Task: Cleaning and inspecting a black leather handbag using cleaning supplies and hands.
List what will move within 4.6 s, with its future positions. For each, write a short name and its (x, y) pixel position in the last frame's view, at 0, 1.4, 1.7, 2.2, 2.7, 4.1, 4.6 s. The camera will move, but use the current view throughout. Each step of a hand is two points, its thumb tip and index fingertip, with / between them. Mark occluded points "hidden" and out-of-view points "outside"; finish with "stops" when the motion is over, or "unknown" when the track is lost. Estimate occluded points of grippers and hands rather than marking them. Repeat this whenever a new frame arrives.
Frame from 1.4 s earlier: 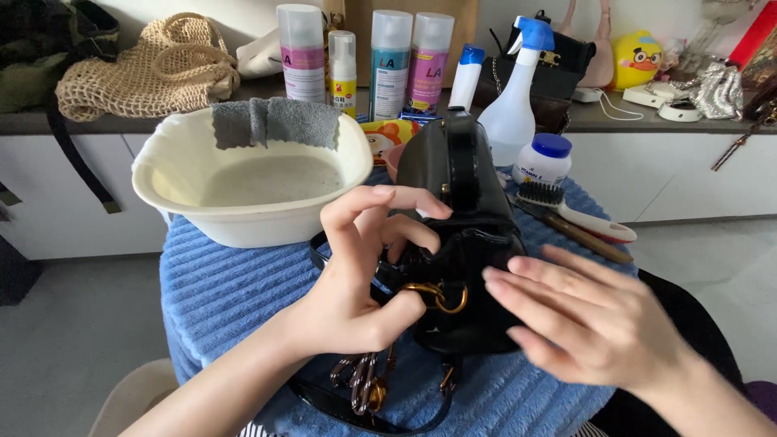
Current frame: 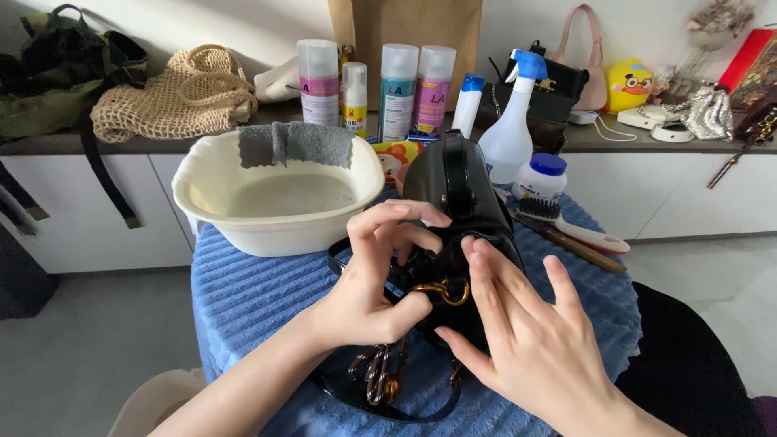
black leather handbag: (456, 243) (468, 243) (475, 229) (468, 228) (563, 260) (493, 233) (521, 204)
left hand: (415, 286)/(409, 223) (421, 288)/(408, 221) (418, 283)/(407, 215) (414, 277)/(404, 213) (407, 206)/(393, 135) (478, 151)/(462, 92) (589, 200)/(596, 128)
right hand: (441, 332)/(476, 249) (526, 414)/(490, 349) (576, 258)/(557, 258) (493, 125)/(456, 128) (698, 89)/(652, 130) (526, 132)/(516, 130) (649, 145)/(565, 131)

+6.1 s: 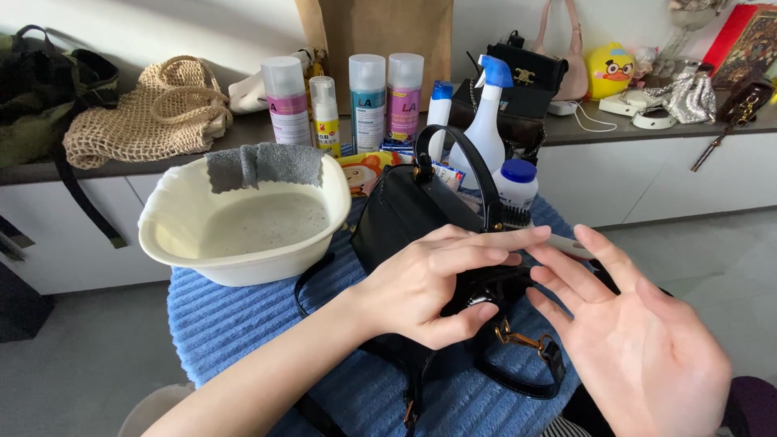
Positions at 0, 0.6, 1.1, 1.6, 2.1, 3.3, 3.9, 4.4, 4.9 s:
black leather handbag: (437, 255) (433, 257) (430, 257) (431, 258) (432, 258) (419, 267) (394, 287) (387, 283) (386, 282)
left hand: (493, 303)/(515, 256) (490, 310)/(517, 269) (493, 311)/(508, 276) (493, 310)/(502, 278) (501, 320)/(510, 285) (440, 290)/(435, 281) (398, 300)/(370, 260) (391, 304)/(366, 266) (391, 305)/(366, 266)
right hand: (650, 280)/(578, 230) (663, 266)/(575, 227) (659, 269)/(566, 229) (664, 278)/(569, 232) (661, 288)/(578, 230) (498, 405)/(543, 365) (457, 381)/(464, 361) (451, 378)/(433, 346) (434, 382)/(424, 346)

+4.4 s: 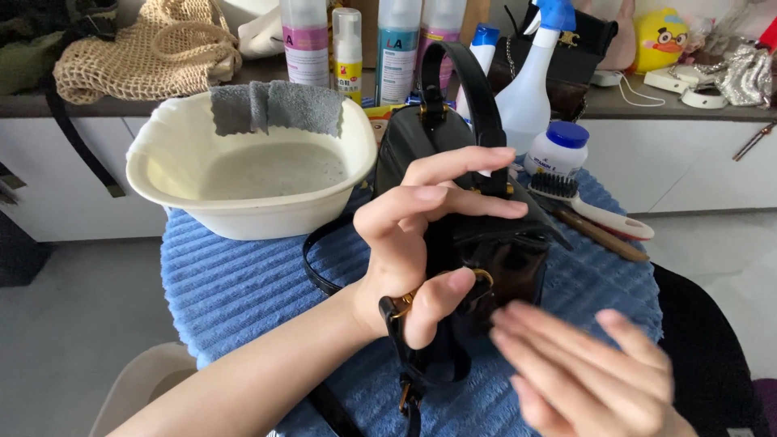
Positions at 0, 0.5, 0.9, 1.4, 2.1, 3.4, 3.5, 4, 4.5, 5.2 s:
black leather handbag: (461, 231) (457, 231) (454, 234) (449, 226) (444, 223) (434, 217) (433, 219) (442, 223) (443, 224) (432, 226)
left hand: (458, 264)/(438, 200) (455, 267)/(436, 200) (452, 269)/(435, 197) (446, 262)/(430, 191) (439, 261)/(425, 190) (440, 300)/(462, 269) (441, 301)/(464, 269) (456, 375)/(515, 364) (447, 359)/(488, 349) (431, 348)/(471, 328)
right hand: (513, 369)/(487, 326) (480, 370)/(470, 324) (479, 379)/(468, 323) (474, 350)/(475, 291) (489, 357)/(476, 286) (499, 320)/(504, 258) (506, 328)/(504, 265) (501, 320)/(494, 279) (518, 368)/(501, 305) (508, 348)/(485, 288)

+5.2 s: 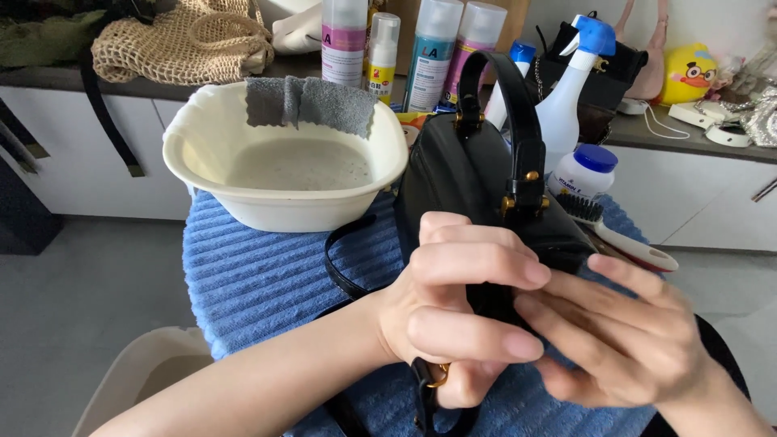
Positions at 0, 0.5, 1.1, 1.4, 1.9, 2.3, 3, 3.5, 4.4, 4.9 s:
black leather handbag: (486, 237) (490, 237) (502, 239) (496, 230) (521, 223) (534, 214) (529, 202) (536, 222) (580, 240) (530, 235)
left hand: (476, 364)/(521, 346) (482, 334)/(516, 326) (522, 312)/(550, 257) (525, 308)/(550, 256) (552, 311)/(575, 261) (573, 319)/(583, 260) (559, 290)/(579, 247) (530, 296)/(550, 251) (568, 163)/(575, 119) (509, 137)/(517, 104)
right hand: (542, 372)/(520, 306) (499, 363)/(521, 300) (495, 378)/(472, 366) (492, 380)/(472, 370) (517, 380)/(537, 354) (570, 315)/(490, 268) (444, 312)/(488, 273) (517, 362)/(480, 342) (522, 308)/(485, 305) (526, 354)/(528, 272)

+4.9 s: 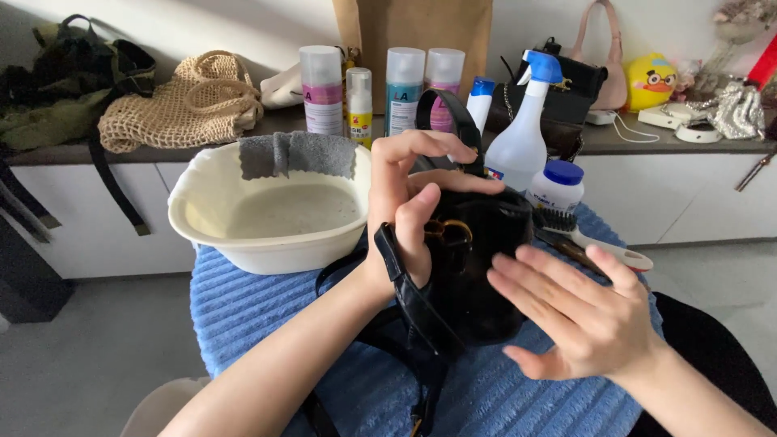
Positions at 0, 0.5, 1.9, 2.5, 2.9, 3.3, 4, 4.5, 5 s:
black leather handbag: (461, 255) (447, 258) (456, 257) (446, 253) (444, 255) (441, 256) (440, 259) (431, 263) (428, 263)
left hand: (430, 181)/(439, 152) (409, 187)/(416, 162) (419, 205)/(432, 183) (399, 195)/(408, 171) (395, 191)/(405, 168) (393, 190)/(395, 167) (380, 183)/(379, 156) (373, 180)/(373, 154) (371, 182)/(371, 155)
right hand: (496, 359)/(488, 284) (429, 358)/(418, 351) (451, 379)/(416, 363) (451, 368)/(441, 285) (489, 371)/(454, 328) (441, 363)/(445, 273) (465, 338)/(464, 266) (475, 404)/(448, 347) (442, 391)/(417, 324)

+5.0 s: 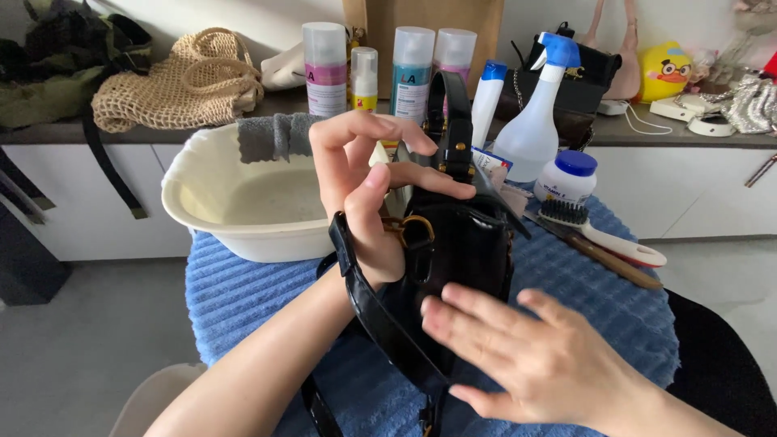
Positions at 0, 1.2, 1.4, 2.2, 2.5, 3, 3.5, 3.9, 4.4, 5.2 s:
black leather handbag: (447, 255) (452, 260) (455, 257) (486, 256) (469, 258) (465, 257) (476, 281) (476, 281) (468, 290) (534, 276)
left hand: (386, 162)/(385, 132) (409, 189)/(427, 160) (431, 210)/(448, 177) (508, 290)/(479, 148) (488, 283)/(457, 148) (494, 303)/(457, 159) (467, 253)/(462, 169) (406, 198)/(420, 141) (374, 131)/(396, 101) (417, 222)/(383, 124)
right hand: (450, 389)/(426, 319) (499, 332)/(469, 292) (496, 382)/(465, 336) (502, 163)/(498, 152) (505, 178)/(447, 180) (496, 132)/(431, 155) (520, 149)/(433, 165) (595, 185)/(444, 191) (503, 177)/(469, 195) (522, 93)/(517, 144)

